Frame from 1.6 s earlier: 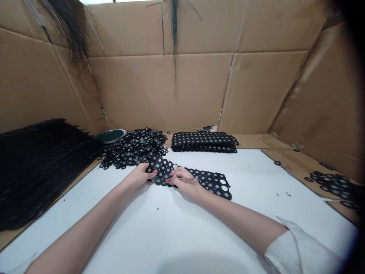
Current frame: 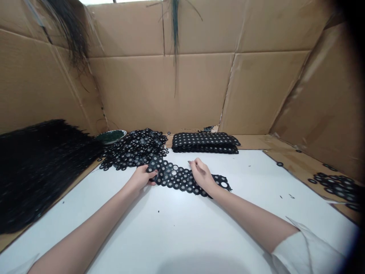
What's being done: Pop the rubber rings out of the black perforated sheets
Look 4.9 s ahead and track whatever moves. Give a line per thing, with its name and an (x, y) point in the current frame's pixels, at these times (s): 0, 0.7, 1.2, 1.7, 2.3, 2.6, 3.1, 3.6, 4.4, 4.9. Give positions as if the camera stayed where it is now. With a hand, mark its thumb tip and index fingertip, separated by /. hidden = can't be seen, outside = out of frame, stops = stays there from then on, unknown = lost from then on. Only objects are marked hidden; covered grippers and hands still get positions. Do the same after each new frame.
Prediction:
black perforated rubber sheet: (189, 180) (197, 178) (202, 181) stops
pink craft knife: (198, 171) (198, 160) (191, 170) (189, 175) (185, 184) (187, 177) (187, 181) (189, 178) (186, 180) (182, 181)
left hand: (160, 172)/(157, 172) (168, 175)/(169, 180) (170, 176)/(169, 179) (167, 174)/(163, 181) (168, 177)/(174, 176) (162, 169)/(164, 172) (162, 170)/(162, 174) (162, 169)/(163, 171) (166, 179)/(164, 172) (164, 179)/(158, 174)
right hand: (193, 161)/(194, 169) (194, 160)/(196, 160) (183, 164)/(180, 168) (180, 169)/(179, 174) (175, 176)/(174, 180) (178, 171)/(178, 182) (177, 177)/(179, 186) (178, 172)/(178, 184) (176, 175)/(177, 185) (174, 177)/(179, 185)

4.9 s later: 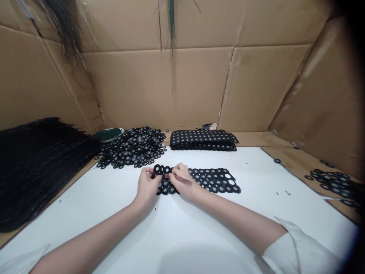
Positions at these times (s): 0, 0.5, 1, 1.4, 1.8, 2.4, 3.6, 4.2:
pink craft knife: (179, 178) (182, 178) (193, 162) (193, 163) (193, 163) (192, 164) (185, 184) (186, 182)
left hand: (161, 176)/(155, 172) (163, 178)/(158, 168) (168, 176)/(161, 163) (170, 176)/(165, 164) (170, 175)/(161, 160) (169, 176)/(172, 165) (169, 179)/(169, 172) (170, 179)/(168, 167)
right hand: (171, 174)/(175, 182) (172, 172)/(176, 180) (187, 160)/(192, 167) (188, 161)/(193, 168) (187, 160)/(192, 168) (186, 161)/(190, 169) (173, 177)/(170, 177) (175, 174)/(176, 177)

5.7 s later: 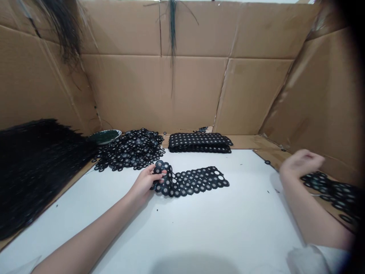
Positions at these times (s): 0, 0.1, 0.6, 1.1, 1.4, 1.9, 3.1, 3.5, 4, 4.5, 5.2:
pink craft knife: hidden (279, 146) (187, 181) (177, 190) (176, 190) (173, 189) (170, 186) (164, 191) (169, 185) (170, 184) (170, 180)
left hand: (165, 175)/(164, 168) (165, 176)/(164, 171) (160, 175)/(157, 174) (153, 189)/(155, 174) (154, 188)/(153, 176) (156, 187)/(154, 177) (145, 193)/(150, 178) (146, 189)/(148, 174) (149, 184)/(144, 185) (148, 185)/(141, 186) (150, 178)/(144, 182)
right hand: (307, 151)/(308, 155) (272, 142)/(273, 145) (169, 176)/(172, 195) (168, 192)/(168, 188) (167, 192)/(167, 189) (164, 190)/(164, 188) (162, 185)/(159, 185) (158, 188)/(155, 187) (161, 183)/(159, 183) (161, 180)/(159, 182) (162, 175)/(162, 177)

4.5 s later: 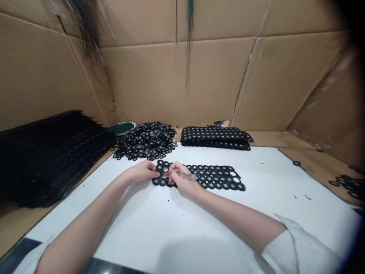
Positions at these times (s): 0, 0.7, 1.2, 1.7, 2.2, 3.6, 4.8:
black perforated rubber sheet: (199, 176) (199, 175) (200, 176) (199, 176) (199, 176) (197, 173) (201, 189)
left hand: (160, 175)/(152, 175) (161, 168)/(156, 172) (161, 168)/(158, 172) (162, 167)/(159, 172) (163, 162)/(156, 170) (160, 164)/(160, 168) (165, 161)/(167, 165)
right hand: (172, 171)/(170, 173) (173, 166)/(173, 168) (172, 167)/(175, 168) (171, 169)/(173, 171) (170, 168)/(170, 170) (172, 166)/(173, 167) (209, 166)/(208, 166)

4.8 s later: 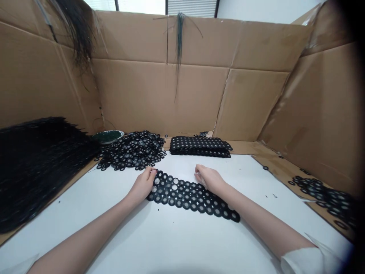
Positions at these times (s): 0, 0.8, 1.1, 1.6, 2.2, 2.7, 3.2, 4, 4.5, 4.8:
left hand: (156, 170)/(158, 174) (159, 169)/(161, 177) (153, 164)/(156, 174) (151, 164)/(152, 174) (160, 168)/(162, 168) (164, 174)/(165, 180) (137, 158)/(141, 161) (165, 178)/(166, 177) (156, 164)/(158, 171) (133, 155)/(139, 159)
right hand: (198, 173)/(196, 174) (158, 182)/(165, 185) (160, 177)/(165, 183) (159, 176)/(164, 182) (168, 173)/(169, 180) (165, 175)/(167, 181) (162, 181)/(168, 183) (165, 182)/(166, 183) (164, 178)/(166, 181) (167, 178)/(169, 181)

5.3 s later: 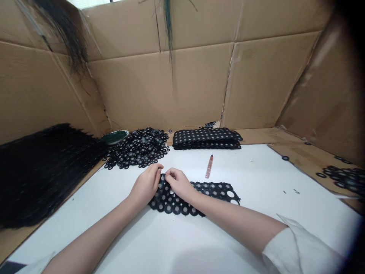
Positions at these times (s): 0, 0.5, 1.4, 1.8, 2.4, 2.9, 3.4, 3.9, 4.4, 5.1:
left hand: (160, 171)/(164, 170) (167, 177)/(170, 171) (148, 162)/(152, 158) (163, 175)/(168, 172) (162, 175)/(165, 179) (147, 165)/(151, 162) (168, 180)/(169, 177) (166, 175)/(166, 181) (155, 166)/(154, 175) (151, 168)/(155, 168)
right hand: (166, 175)/(164, 179) (166, 168)/(167, 178) (163, 179)/(167, 173) (164, 173)/(169, 170) (165, 175)/(166, 172) (170, 174)/(173, 171) (170, 174)/(173, 170) (169, 175)/(172, 172) (168, 173)/(172, 172) (164, 180)/(165, 180)

